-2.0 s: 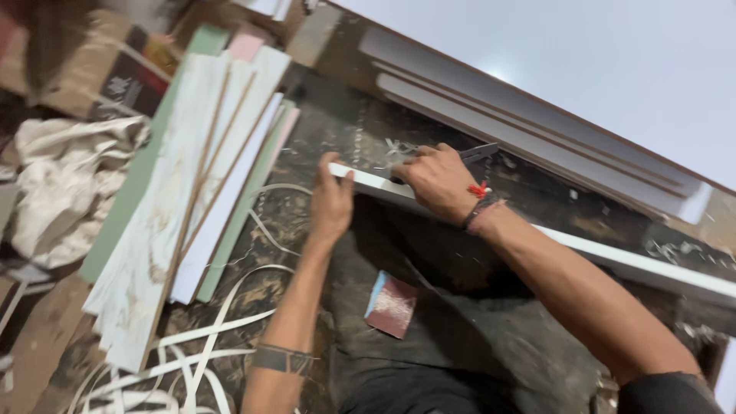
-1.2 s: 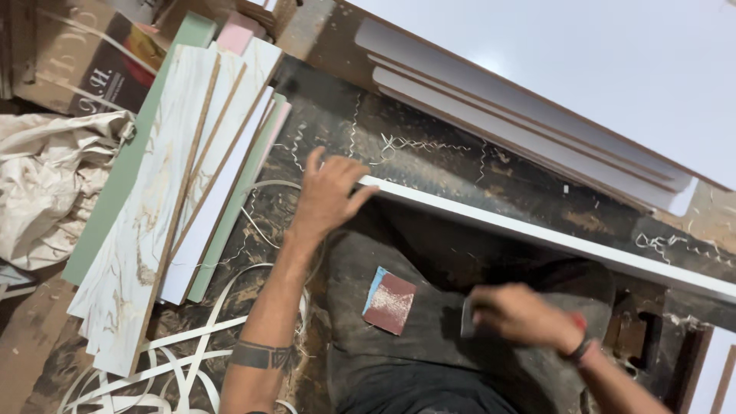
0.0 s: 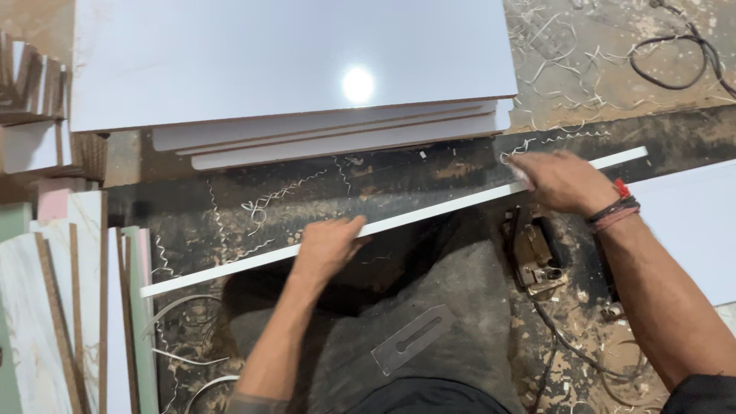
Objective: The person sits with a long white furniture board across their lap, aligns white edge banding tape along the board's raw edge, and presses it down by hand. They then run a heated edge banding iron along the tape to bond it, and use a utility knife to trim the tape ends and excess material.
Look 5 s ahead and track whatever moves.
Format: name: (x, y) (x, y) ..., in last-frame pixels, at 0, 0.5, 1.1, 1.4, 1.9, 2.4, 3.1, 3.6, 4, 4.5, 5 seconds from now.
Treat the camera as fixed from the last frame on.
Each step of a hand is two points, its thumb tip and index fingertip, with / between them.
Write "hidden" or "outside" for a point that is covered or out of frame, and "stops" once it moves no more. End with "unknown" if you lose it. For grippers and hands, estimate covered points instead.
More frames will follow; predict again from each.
long white edge-banded board: (403, 221) (367, 225) (363, 230) (362, 227) (353, 227) (353, 227) (358, 226) (355, 229) (351, 224) (363, 211) (359, 211)
red sandpaper with blue backing: (520, 173) (400, 229) (471, 209) (440, 217) (531, 190) (596, 177) (593, 177) (591, 177) (391, 217) (360, 195) (371, 183)
left hand: (366, 239)/(351, 230) (349, 243)/(335, 232) (350, 245)/(331, 235) (353, 240)/(334, 233) (350, 237)/(333, 231) (348, 238)/(330, 231) (346, 238)/(331, 233) (353, 234)/(330, 228) (342, 234)/(321, 229) (341, 213)/(332, 204) (345, 221)/(335, 200)
right hand: (528, 183)/(507, 153) (411, 234)/(403, 220) (480, 212)/(474, 191) (454, 214)/(449, 199) (530, 187)/(527, 177) (594, 170)/(592, 165) (507, 196)/(505, 194) (594, 169)/(588, 164) (403, 222)/(395, 206) (369, 215)/(357, 186) (376, 214)/(364, 185)

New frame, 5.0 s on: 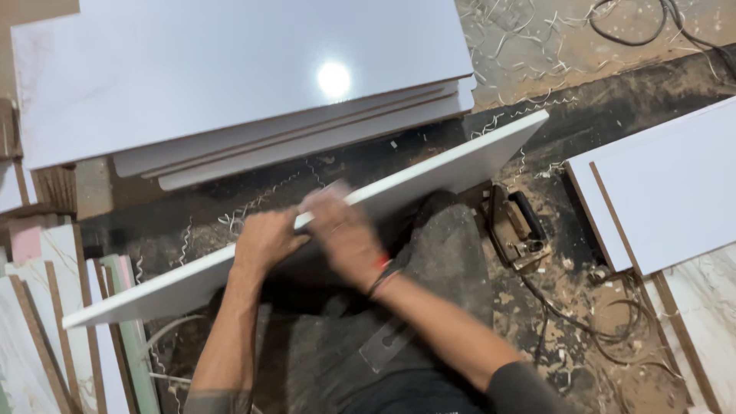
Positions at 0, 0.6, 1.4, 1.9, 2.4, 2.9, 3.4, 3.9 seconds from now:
long white edge-banded board: (322, 224) (320, 228) (341, 230) (418, 196) (447, 185) (455, 166) (455, 164) (444, 159)
red sandpaper with blue backing: (328, 195) (336, 199) (307, 230) (289, 249) (345, 209) (406, 166) (468, 133) (493, 110)
left hand: (308, 237)/(295, 217) (312, 238)/(293, 223) (291, 260)/(275, 232) (302, 249)/(284, 243) (294, 255)/(263, 245) (322, 243)/(290, 241) (323, 238)/(293, 236) (325, 242)/(295, 242)
right hand: (331, 229)/(312, 201) (350, 228)/(328, 196) (459, 175)/(457, 168) (315, 253)/(305, 240) (334, 240)/(325, 220) (408, 181)/(388, 169) (450, 155)/(441, 140) (464, 148)/(463, 98)

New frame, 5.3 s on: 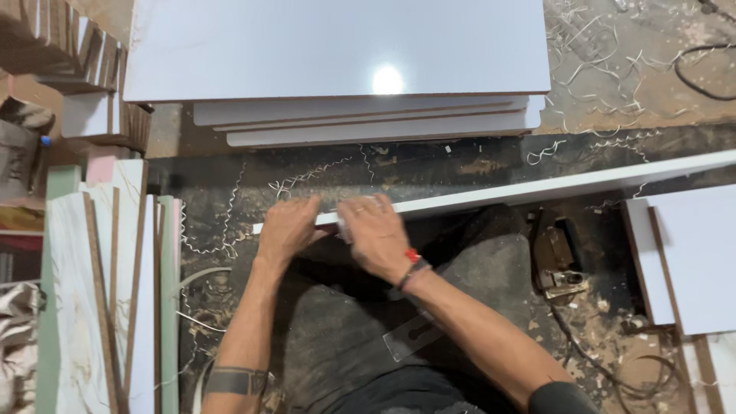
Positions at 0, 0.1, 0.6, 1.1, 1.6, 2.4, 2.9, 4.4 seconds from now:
long white edge-banded board: (506, 197) (499, 197) (493, 193) (476, 189) (469, 194) (436, 198) (427, 196) (412, 189)
red sandpaper with blue backing: (344, 227) (332, 222) (356, 169) hidden hidden hidden hidden (139, 212)
left hand: (331, 229)/(315, 200) (327, 226)/(316, 186) (366, 177)/(373, 151) (326, 220)/(318, 213) (355, 211)/(343, 208) (316, 214)/(310, 212) (208, 221)/(201, 232) (205, 197)/(184, 174)
right hand: (358, 231)/(344, 207) (344, 224)/(329, 205) (421, 215)/(424, 170) (446, 203)/(458, 179) (438, 208)/(455, 188) (402, 210)/(419, 190) (394, 205)/(414, 188) (369, 203)/(397, 183)

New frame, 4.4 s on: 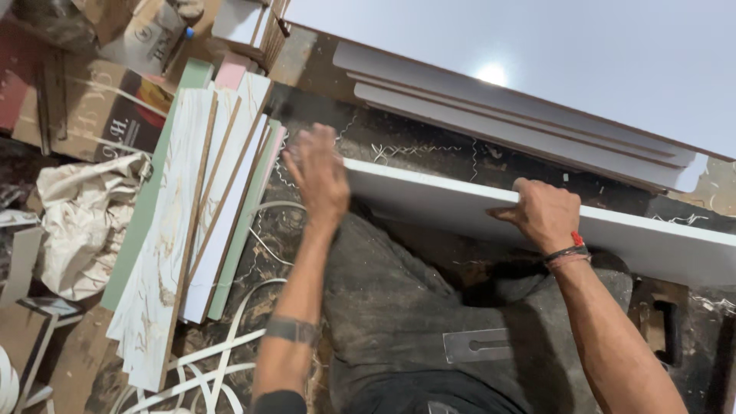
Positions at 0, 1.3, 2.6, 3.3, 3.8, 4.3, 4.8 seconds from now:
long white edge-banded board: (541, 219) (538, 212) (544, 225) (549, 238) (546, 248) (566, 278) (617, 319)
red sandpaper with blue backing: (301, 149) (377, 183) (389, 209) (404, 351) stops
left hand: (345, 152)/(333, 123) (368, 131)/(356, 112) (407, 172)/(398, 173) (369, 240)/(365, 216) (338, 214)/(318, 206) (349, 231)/(355, 232) (421, 225)/(425, 194)
right hand: (487, 215)/(525, 206) (485, 208)/(522, 198) (483, 213)/(513, 201) (498, 226)/(509, 215) (528, 276)/(517, 261) (555, 325)/(546, 317) (594, 388)/(599, 384)

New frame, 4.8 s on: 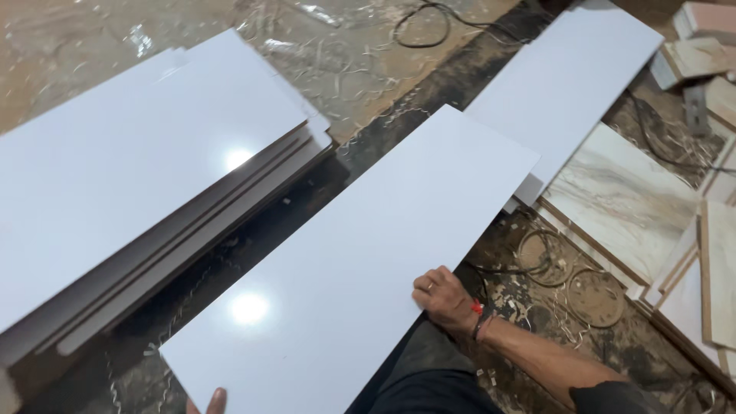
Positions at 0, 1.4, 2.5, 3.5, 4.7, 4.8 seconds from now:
long white edge-banded board: (351, 270) (559, 68) (498, 116) stops
long white board with raw edge: (121, 190) (121, 190) (178, 226) (265, 264) (209, 344) (203, 346)
white edge banding tape strip: hidden hidden hidden outside (214, 329) (224, 318)
left hand: (220, 368)/(202, 342) (295, 288)/(296, 284) (153, 357)/(108, 336) outside (214, 335)/(206, 316) (228, 325)/(221, 306)
right hand: (423, 298)/(418, 295) (496, 165)/(504, 161) (251, 233)/(211, 232) (305, 230)/(303, 216) (305, 241)/(292, 231) (318, 227)/(304, 217)

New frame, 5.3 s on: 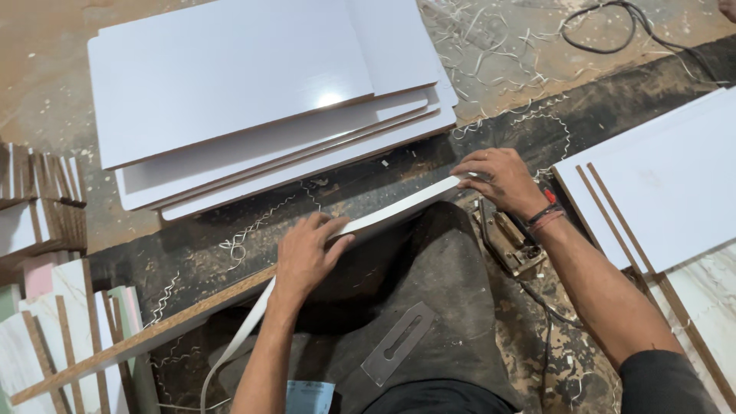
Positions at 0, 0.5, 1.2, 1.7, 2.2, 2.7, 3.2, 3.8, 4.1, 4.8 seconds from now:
long white board with raw edge: (259, 287) (270, 282) (283, 270) (259, 282) (246, 290) (264, 282) (269, 277) (279, 274) (273, 272) (270, 276)
white edge banding tape strip: (339, 232) (358, 236) (349, 237) (341, 244) (328, 254) (281, 288) (219, 321) (240, 286) (244, 279) (246, 280)
old electric iron with black handle: (512, 239) (512, 239) (507, 233) (520, 166) (477, 170) (420, 188) (354, 227) (304, 255) (413, 192) (368, 216)
left hand: (352, 238)/(344, 216) (444, 190)/(451, 182) (433, 191)/(435, 185) (435, 191)/(436, 188) (423, 198)/(420, 194) (361, 230)/(355, 219) (292, 263)/(285, 254) (234, 293)/(230, 280) stops
right hand: (459, 186)/(456, 174) (460, 183)/(456, 166) (494, 198)/(499, 198) (529, 118)/(527, 127) (461, 127)/(475, 128) (393, 156)/(413, 155) (317, 203)/(338, 194) (251, 245)/(262, 234) (387, 167)/(390, 157) (329, 194)/(336, 179)

